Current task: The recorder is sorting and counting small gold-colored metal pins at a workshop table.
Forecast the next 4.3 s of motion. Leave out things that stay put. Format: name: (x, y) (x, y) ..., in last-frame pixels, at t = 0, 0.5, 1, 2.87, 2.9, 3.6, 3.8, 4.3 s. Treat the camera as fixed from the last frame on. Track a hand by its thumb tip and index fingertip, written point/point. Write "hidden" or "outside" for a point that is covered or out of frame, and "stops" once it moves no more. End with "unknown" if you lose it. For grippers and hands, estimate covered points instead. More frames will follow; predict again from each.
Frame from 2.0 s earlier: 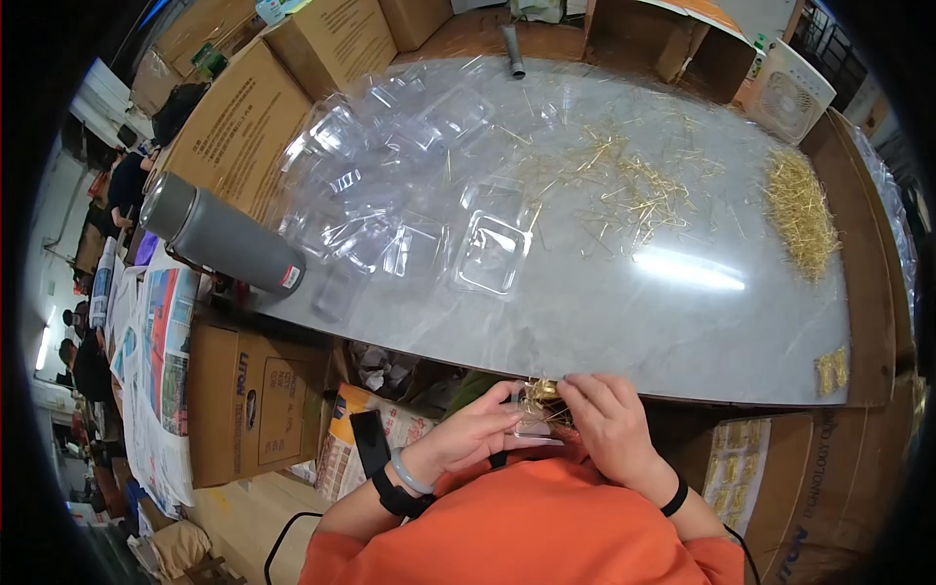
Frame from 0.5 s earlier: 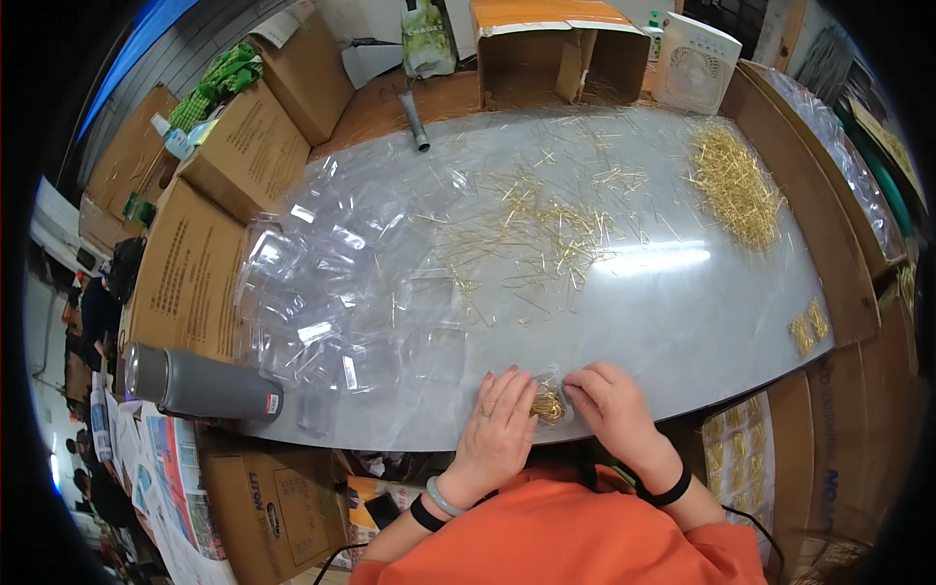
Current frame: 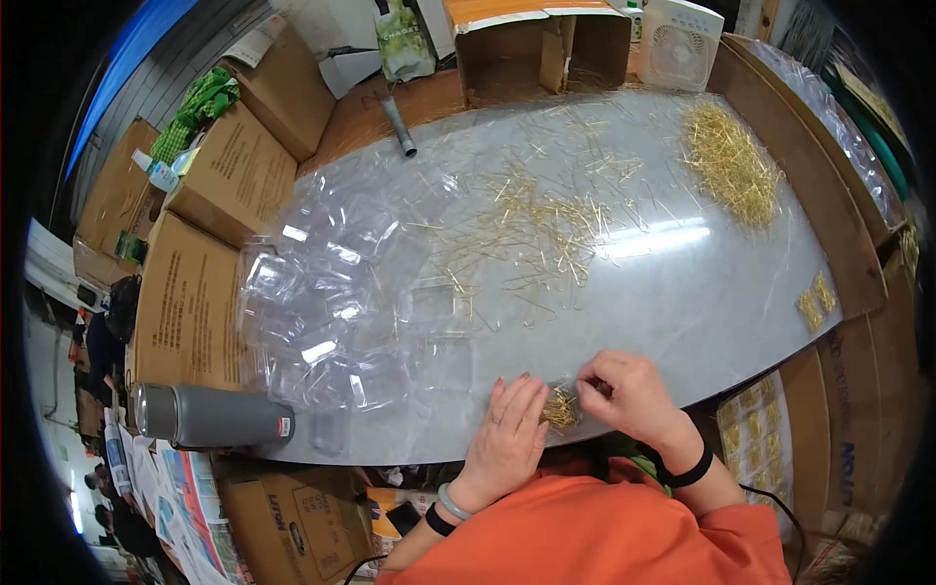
clear plastic box of gold pins: (557, 408) (557, 403) (556, 410) (541, 415) (540, 416) (538, 423) (542, 416) (511, 400)
left hand: (541, 425)/(544, 387) (540, 426)/(541, 388) (544, 423)/(539, 384) (541, 425)/(535, 387) (541, 425)/(534, 386) (561, 437)/(534, 387) (560, 433)/(536, 383) (545, 416)/(513, 376)
right hand: (583, 391)/(586, 384) (577, 396)/(588, 389) (552, 434)/(556, 394) (563, 426)/(560, 416) (559, 429)/(558, 418) (560, 418)/(551, 406) (578, 359)/(571, 337) (444, 261)/(432, 229)

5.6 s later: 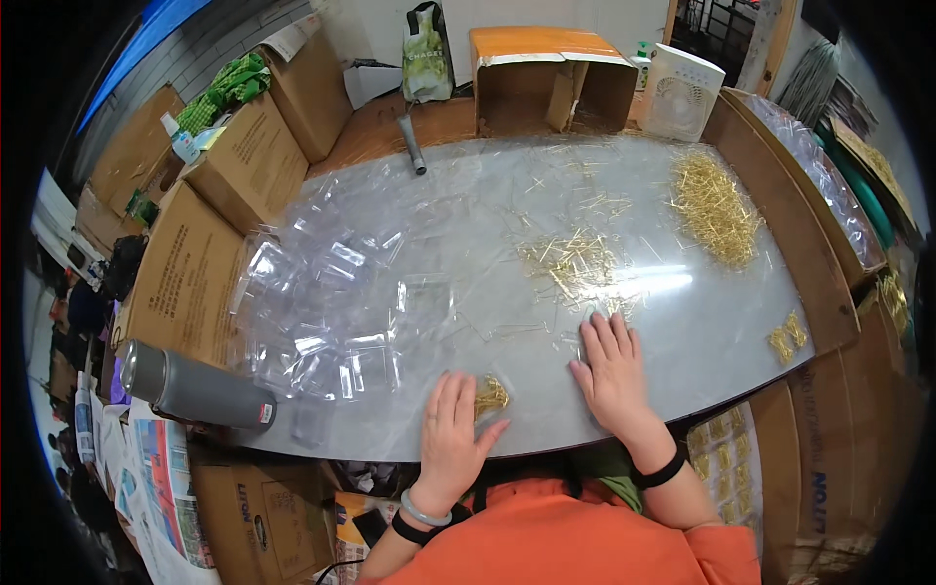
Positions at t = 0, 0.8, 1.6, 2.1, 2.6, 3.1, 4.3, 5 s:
clear plastic box of gold pins: (490, 395) (465, 382) stops
small bunch of gold pins: hidden hidden (547, 406) (551, 406) (565, 411) (573, 405) (576, 405) (567, 394)
left hand: (503, 422)/(468, 378) (533, 438)/(532, 406) (548, 428)/(529, 376) (563, 435)/(547, 370) (563, 430)/(566, 379) (561, 429)/(561, 389) (569, 427)/(551, 371) (572, 431)/(555, 368)
right hand: (571, 365)/(583, 326) (579, 378)/(576, 352) (567, 412)/(560, 377) (581, 419)/(559, 398) (578, 423)/(571, 399) (573, 411)/(584, 368) (604, 426)/(584, 367) (590, 412)/(582, 387)

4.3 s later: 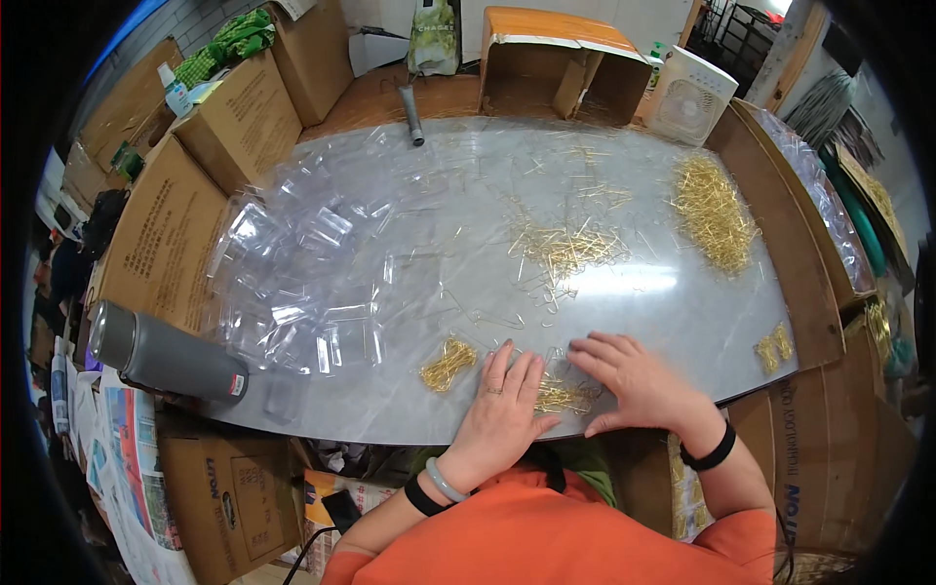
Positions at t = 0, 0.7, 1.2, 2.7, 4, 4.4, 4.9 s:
small bunch of gold pins: (562, 395) (553, 383) (552, 393) (542, 386) (571, 387) stops
left hand: (553, 417)/(539, 358) (555, 422)/(543, 355) (549, 415)/(551, 361) (539, 406)/(534, 368) (558, 423)/(556, 368) (559, 411)/(565, 368) (554, 410)/(561, 359)
right hand: (588, 419)/(573, 356) (575, 403)/(569, 377) (572, 403)/(565, 362) (548, 417)/(548, 373) (596, 416)/(605, 382) (595, 405)/(594, 391) (583, 411)/(585, 369)

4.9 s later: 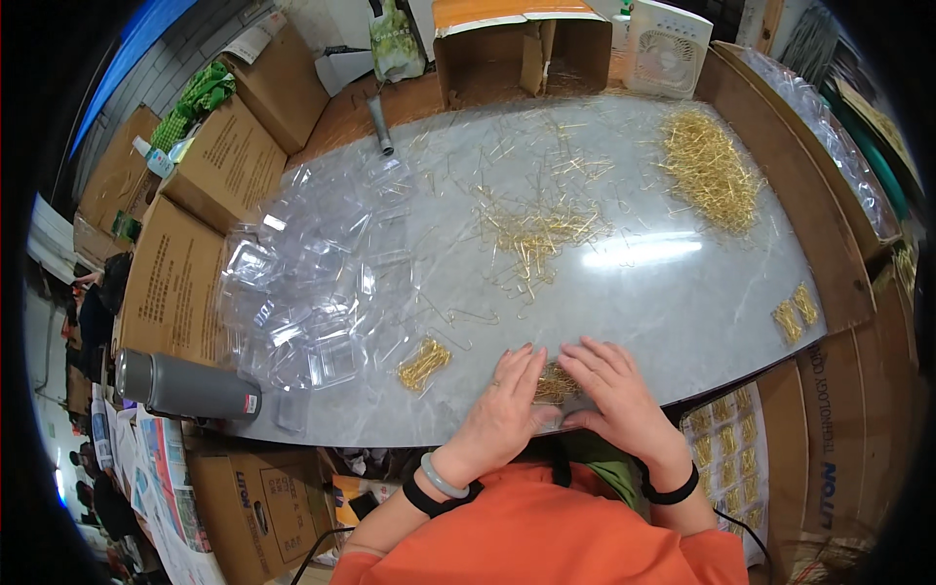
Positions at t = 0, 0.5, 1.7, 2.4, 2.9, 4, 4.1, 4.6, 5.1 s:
small bunch of gold pins: (554, 385) (561, 390) (524, 390) (515, 392) (523, 383) (553, 385) (558, 385) (548, 387) (542, 388)
left hand: (544, 404)/(543, 351) (537, 409)/(542, 359) (499, 422)/(484, 394) (483, 407)/(487, 398) (496, 415)/(495, 366) (530, 404)/(543, 361) (525, 402)/(541, 364) (529, 406)/(539, 368) (527, 406)/(533, 355)
right hand: (574, 404)/(565, 361) (575, 406)/(587, 355) (541, 413)/(537, 372) (537, 417)/(525, 386) (540, 416)/(530, 376) (564, 406)/(564, 359) (569, 405)/(572, 361) (557, 401)/(555, 361) (555, 404)/(545, 369)

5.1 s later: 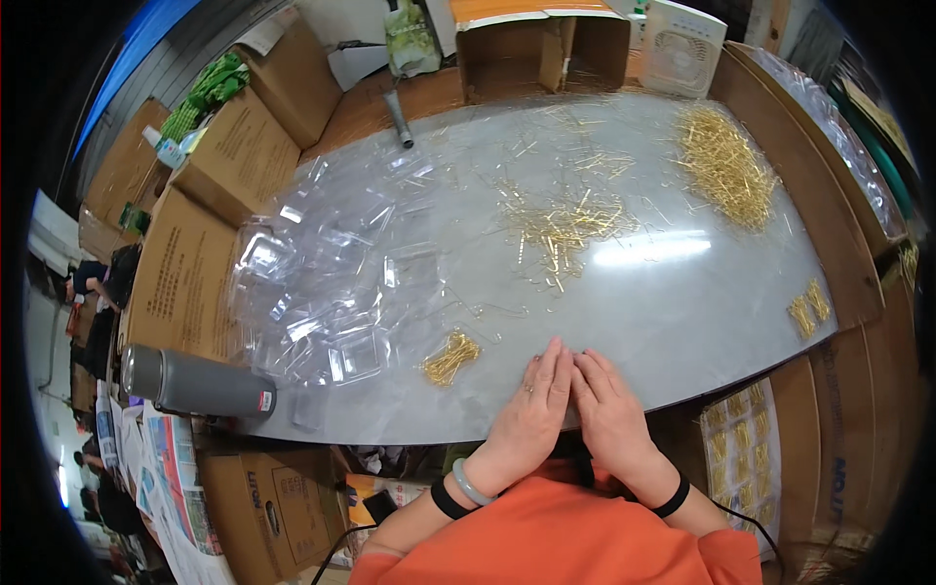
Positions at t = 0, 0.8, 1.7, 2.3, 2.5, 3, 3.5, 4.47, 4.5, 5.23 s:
clear plastic box of gold pins: (450, 357) (460, 363) (529, 459) (526, 388) (528, 391) (551, 387) (547, 385) stops
small bunch of gold pins: (569, 382) (559, 383) (524, 451) hidden hidden hidden hidden hidden hidden hidden
left hand: (553, 401)/(562, 349) (433, 379)/(440, 388) (508, 460)/(510, 465) (501, 398)/(495, 390) (531, 412)/(509, 365) (546, 419)/(534, 366) (537, 415)/(527, 369) (536, 416)/(525, 372) (535, 416)/(525, 373) (523, 403)/(508, 362)
right hand: (581, 399)/(572, 363) (590, 395)/(574, 366) (558, 456)/(536, 429) (552, 391)/(541, 372) (554, 393)/(540, 373) (570, 407)/(584, 359) (575, 386)/(576, 357) (541, 406)/(541, 359) (540, 406)/(540, 360) (573, 370)/(573, 349)

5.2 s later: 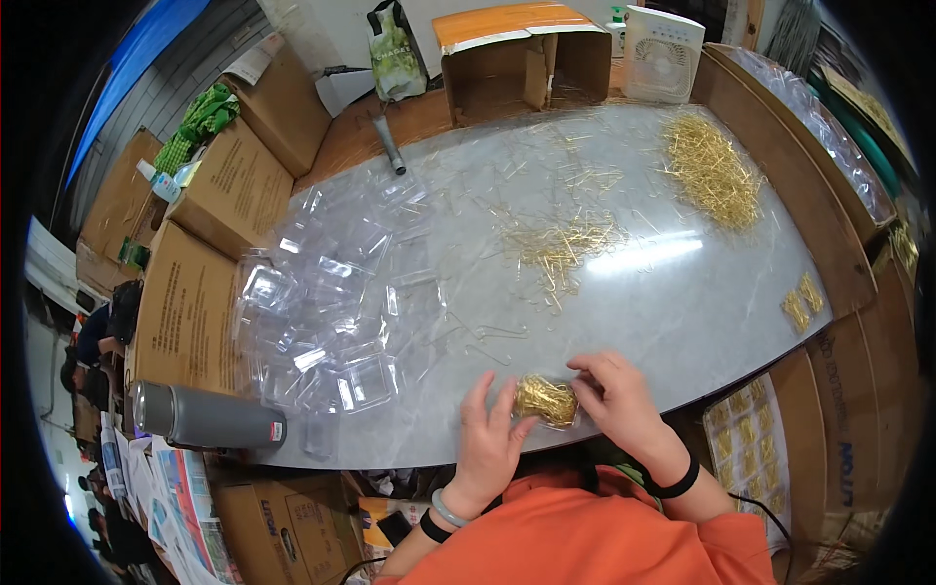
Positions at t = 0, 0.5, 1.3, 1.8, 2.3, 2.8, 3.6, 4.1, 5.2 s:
left hand: (529, 419)/(512, 381) (558, 425)/(525, 377) (552, 426)/(523, 377) (552, 440)/(505, 372) (554, 456)/(523, 384) (545, 446)/(500, 374) (552, 414)/(535, 372) (553, 421)/(529, 366) (550, 438)/(493, 361)
right hand: (576, 384)/(574, 364) (589, 402)/(589, 379) (562, 414)/(549, 380) (533, 420)/(536, 380) (538, 438)/(543, 382) (553, 413)/(553, 362) (573, 419)/(579, 356) (567, 407)/(570, 387) (537, 414)/(547, 383)

